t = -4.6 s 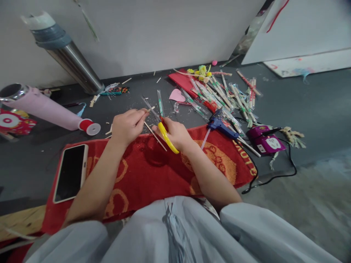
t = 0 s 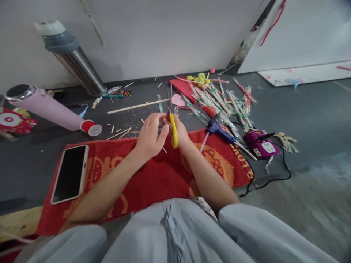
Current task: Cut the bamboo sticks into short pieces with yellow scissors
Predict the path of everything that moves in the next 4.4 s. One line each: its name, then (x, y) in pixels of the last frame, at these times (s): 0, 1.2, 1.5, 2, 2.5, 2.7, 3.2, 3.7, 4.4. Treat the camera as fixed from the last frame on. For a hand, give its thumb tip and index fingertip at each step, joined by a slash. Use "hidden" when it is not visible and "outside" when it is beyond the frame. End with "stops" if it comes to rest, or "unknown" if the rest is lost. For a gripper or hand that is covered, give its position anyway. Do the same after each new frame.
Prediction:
yellow and red handled scissors: (171, 117) (160, 124) (160, 124) (160, 124) (159, 125) (160, 126) (159, 126) (158, 127) (163, 121)
bare bamboo stick: (139, 106) (134, 120) (134, 120) (133, 121) (133, 121) (134, 123) (134, 123) (132, 125) (121, 132)
left hand: (168, 128)/(167, 117) (150, 114)/(146, 117) (152, 113)/(145, 118) (152, 113)/(146, 117) (149, 115)/(146, 116) (148, 117)/(147, 120) (149, 117)/(148, 122) (147, 118)/(146, 120) (136, 121)/(136, 115)
right hand: (162, 119)/(164, 119) (151, 132)/(160, 122) (149, 136)/(159, 122) (151, 131)/(159, 122) (151, 130)/(160, 124) (150, 132)/(160, 123) (151, 131)/(160, 125) (151, 132)/(159, 130) (156, 122)/(165, 133)

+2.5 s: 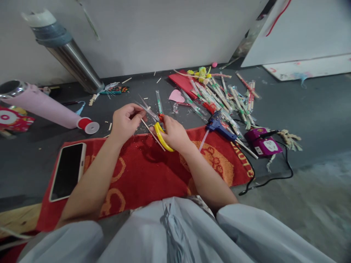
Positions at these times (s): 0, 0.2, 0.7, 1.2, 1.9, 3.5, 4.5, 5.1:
yellow and red handled scissors: (157, 122) (157, 123) (157, 123) (156, 125) (161, 118) (182, 105) (193, 104) (192, 106)
bare bamboo stick: (129, 119) (130, 120) (130, 121) (129, 123) (118, 129) (119, 118) (155, 90) (135, 116)
left hand: (146, 112)/(143, 113) (145, 114)/(144, 118) (145, 115)/(145, 119) (144, 116)/(143, 117) (133, 118)/(134, 112) (133, 119)/(136, 109) (169, 89)/(166, 88) (155, 111)/(152, 111)
right hand: (148, 128)/(159, 122) (147, 130)/(158, 121) (148, 129)/(158, 122) (148, 130)/(157, 128) (154, 120)/(163, 131) (185, 100)/(170, 113) (191, 101)/(180, 105) (190, 102)/(180, 106)

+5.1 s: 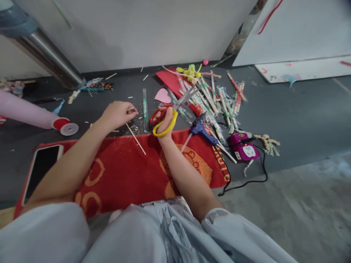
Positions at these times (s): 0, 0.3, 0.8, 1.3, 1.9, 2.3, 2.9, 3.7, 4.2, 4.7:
yellow and red handled scissors: (173, 110) (172, 109) (172, 108) (172, 108) (171, 108) (171, 109) (171, 108) (171, 108) (161, 109) (141, 120)
bare bamboo stick: (115, 118) (115, 133) (113, 133) (113, 134) (114, 135) (114, 135) (116, 134) (116, 133) (104, 124) (99, 126)
left hand: (137, 113)/(135, 113) (136, 130)/(134, 128) (130, 131)/(131, 128) (129, 131)/(130, 129) (132, 133)/(133, 132) (133, 133)/(133, 133) (134, 129)/(132, 130) (127, 131)/(132, 127) (120, 122)/(124, 115) (112, 117)/(115, 112)
right hand: (171, 106)/(161, 110) (171, 106)/(161, 110) (171, 106)/(160, 110) (170, 106)/(159, 111) (169, 107)/(158, 111) (169, 106)/(158, 111) (168, 106)/(158, 111) (169, 106)/(158, 110) (158, 103)/(150, 114) (131, 124)/(140, 134)

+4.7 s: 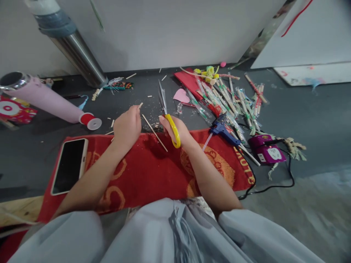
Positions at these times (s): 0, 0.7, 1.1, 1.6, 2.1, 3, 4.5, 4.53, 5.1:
yellow and red handled scissors: (167, 115) (156, 126) (156, 125) (156, 126) (165, 118) (159, 122) stops
bare bamboo stick: (125, 120) (127, 121) (129, 122) (129, 122) (136, 109) (126, 114) (132, 119) stops
left hand: (138, 112)/(140, 108) (143, 115)/(145, 119) (143, 116)/(144, 121) (143, 116)/(142, 124) (150, 123)/(149, 119) (175, 152)/(162, 118) (146, 117)/(145, 112) (146, 116)/(145, 113) (145, 119)/(148, 119)
right hand: (157, 119)/(163, 130) (144, 134)/(157, 131) (144, 135)/(157, 131) (146, 131)/(158, 132) (154, 120)/(163, 129) (151, 127)/(156, 131) (155, 125)/(167, 122) (154, 125)/(167, 122) (152, 127)/(164, 124)

